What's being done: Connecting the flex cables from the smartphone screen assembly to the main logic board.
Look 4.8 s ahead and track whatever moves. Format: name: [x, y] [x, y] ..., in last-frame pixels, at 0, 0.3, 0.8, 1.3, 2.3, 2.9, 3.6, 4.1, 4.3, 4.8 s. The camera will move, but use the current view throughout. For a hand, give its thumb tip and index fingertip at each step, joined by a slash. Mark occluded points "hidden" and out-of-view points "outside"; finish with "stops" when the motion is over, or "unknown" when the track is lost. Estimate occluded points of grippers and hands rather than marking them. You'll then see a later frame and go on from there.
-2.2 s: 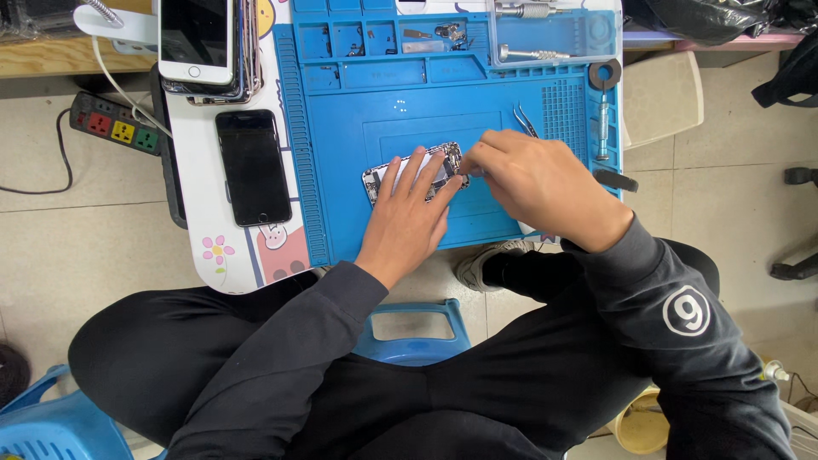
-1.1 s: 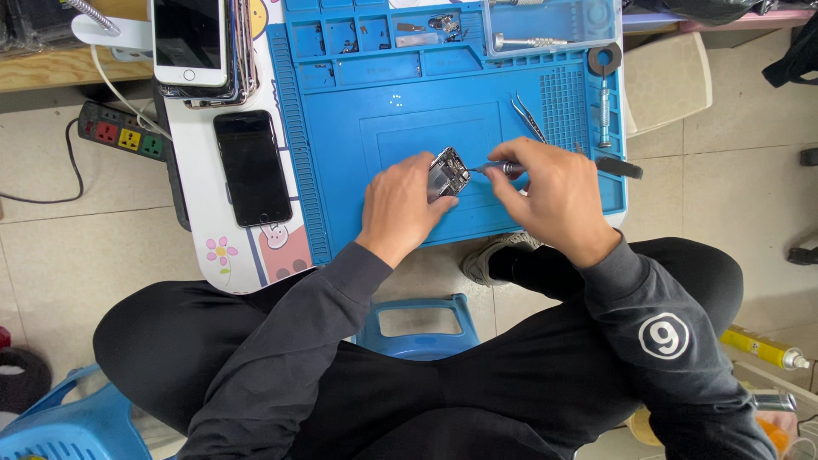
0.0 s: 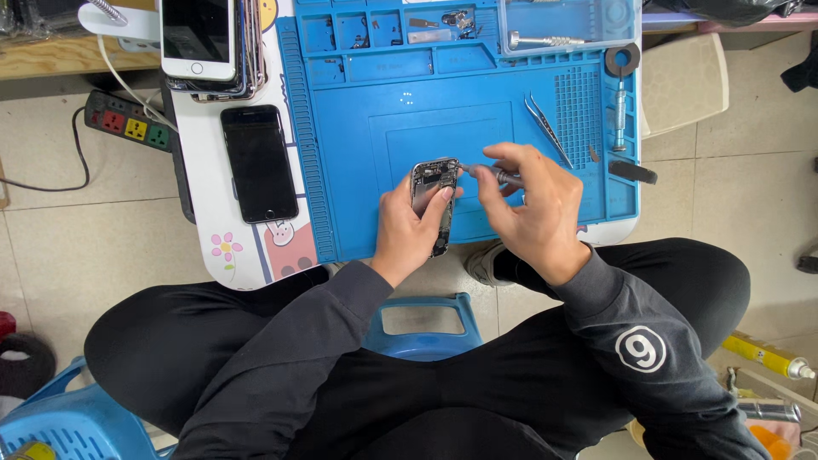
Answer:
opened smartphone body with exposed logic board: [431, 207] [430, 206] [436, 208] [434, 209] [432, 217] [431, 216] [439, 200] [446, 196] [454, 196] [456, 196]
silver precision screwdriver: [500, 175] [496, 174] [510, 168] [510, 164] [536, 116] [594, 24] [525, 9] [531, 20] stops
curved metal tweezers: [548, 130] [548, 130] [548, 130] [548, 130] [548, 130] [548, 130] [548, 130] [538, 119] [526, 130] [455, 180]
left hand: [451, 186]/[457, 178] [451, 182]/[455, 174] [448, 176]/[452, 174] [442, 173]/[446, 188] [446, 178]/[433, 160] [449, 178]/[430, 162] [438, 159]/[432, 143] [442, 165]/[433, 140] [442, 166]/[436, 138] [444, 178]/[424, 149]
right hand: [483, 165]/[486, 153] [474, 172]/[481, 156] [489, 167]/[499, 158] [494, 164]/[506, 153] [529, 118]/[544, 115] [568, 27]/[579, 13] [524, 18]/[520, 8] [542, 121]/[551, 111] [531, 129]/[539, 125] [460, 161]/[455, 162]

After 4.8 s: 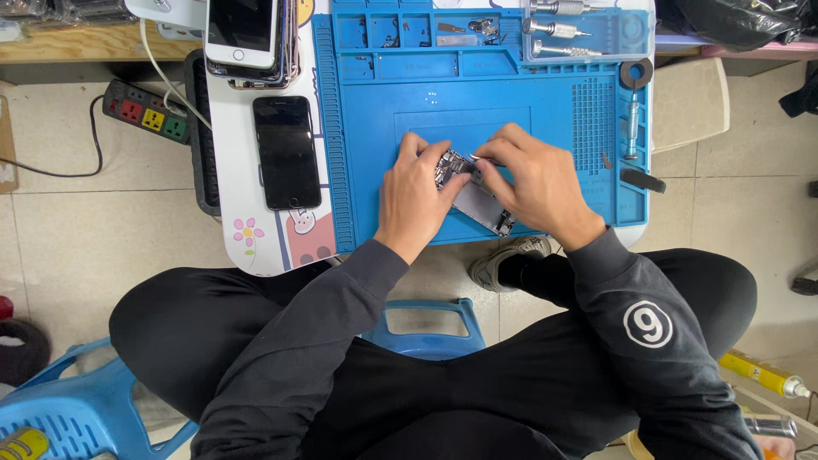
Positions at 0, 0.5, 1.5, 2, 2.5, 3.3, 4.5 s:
curved metal tweezers: [488, 169] [475, 167] [464, 167] [465, 169] [467, 170] [465, 173] [472, 173]
left hand: [465, 175]/[446, 147] [460, 186]/[443, 150] [450, 186]/[444, 151] [449, 185]/[444, 152] [451, 185]/[444, 151] [455, 185]/[445, 150] [452, 204]/[441, 151]
right hand: [483, 158]/[478, 159] [458, 163]/[458, 165] [457, 165]/[458, 166] [455, 167]/[454, 165] stops

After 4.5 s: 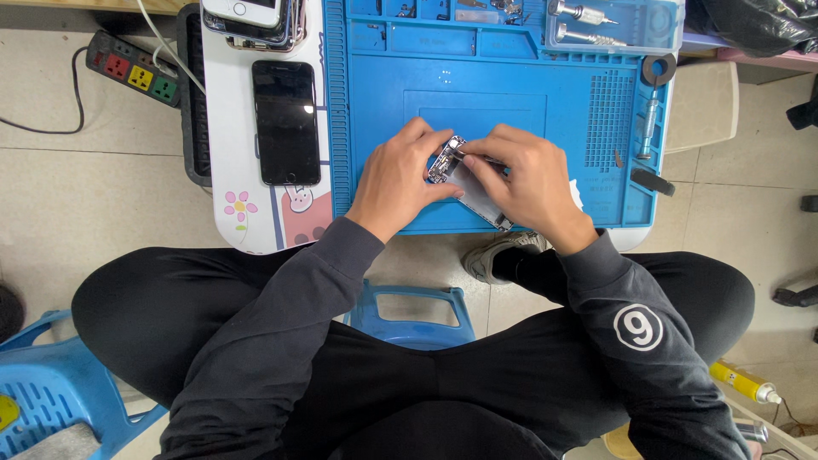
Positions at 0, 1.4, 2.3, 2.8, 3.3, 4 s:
curved metal tweezers: [489, 161] [473, 164] [499, 154] [500, 156] [500, 155] [509, 134]
right hand: [470, 154]/[462, 155] [463, 156]/[464, 157] [496, 143]/[485, 144] [490, 152]/[479, 147] [485, 149]/[475, 144] [509, 127]/[498, 126]

